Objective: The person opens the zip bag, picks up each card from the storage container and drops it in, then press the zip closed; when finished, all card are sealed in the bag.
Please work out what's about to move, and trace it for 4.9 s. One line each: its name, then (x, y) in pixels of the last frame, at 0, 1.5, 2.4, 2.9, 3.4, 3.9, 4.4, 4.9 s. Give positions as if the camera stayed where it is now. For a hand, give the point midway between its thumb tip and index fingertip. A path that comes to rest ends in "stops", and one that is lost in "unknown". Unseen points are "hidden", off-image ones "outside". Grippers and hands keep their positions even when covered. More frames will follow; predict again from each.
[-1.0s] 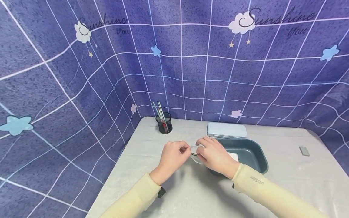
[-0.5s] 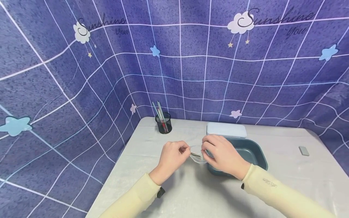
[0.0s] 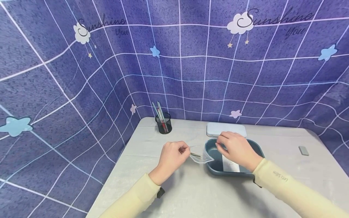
white paper card: (231, 164) (231, 164) (230, 162) (230, 161) (231, 161) (230, 159) (229, 156) (226, 148)
right hand: (215, 144) (230, 157) (229, 160) (231, 153) (233, 153) (233, 157) (232, 155) (229, 151)

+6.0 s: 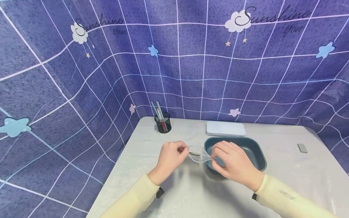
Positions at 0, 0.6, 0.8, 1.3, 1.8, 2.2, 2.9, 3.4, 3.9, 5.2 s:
clear plastic zip bag: (198, 155) (197, 155) (196, 155) (195, 154) (194, 154) (193, 154) (195, 152) (193, 154) (191, 154) (190, 158)
left hand: (184, 149) (183, 150) (183, 150) (184, 150) (184, 150) (184, 149) (183, 147) (181, 143) (176, 142) (177, 144)
right hand: (211, 158) (205, 156) (203, 155) (196, 153) (193, 152) (193, 152) (193, 151) (199, 151) (197, 147) (195, 144)

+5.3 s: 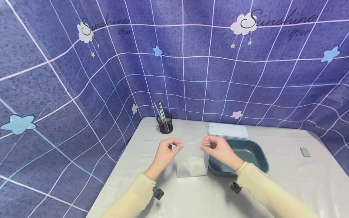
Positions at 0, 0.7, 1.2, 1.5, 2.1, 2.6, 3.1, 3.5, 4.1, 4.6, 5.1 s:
left hand: (180, 145) (179, 146) (180, 146) (180, 146) (179, 146) (178, 146) (177, 146) (176, 146) (172, 148) (171, 146) (173, 142)
right hand: (197, 146) (181, 147) (181, 147) (182, 147) (193, 146) (200, 146) (203, 147) (204, 148) (203, 151) (200, 149) (198, 142)

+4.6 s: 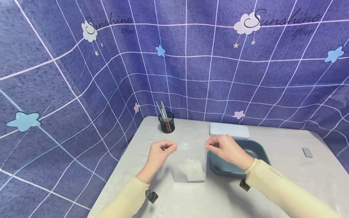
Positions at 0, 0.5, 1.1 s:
right hand: (203, 148) (200, 141) (202, 145)

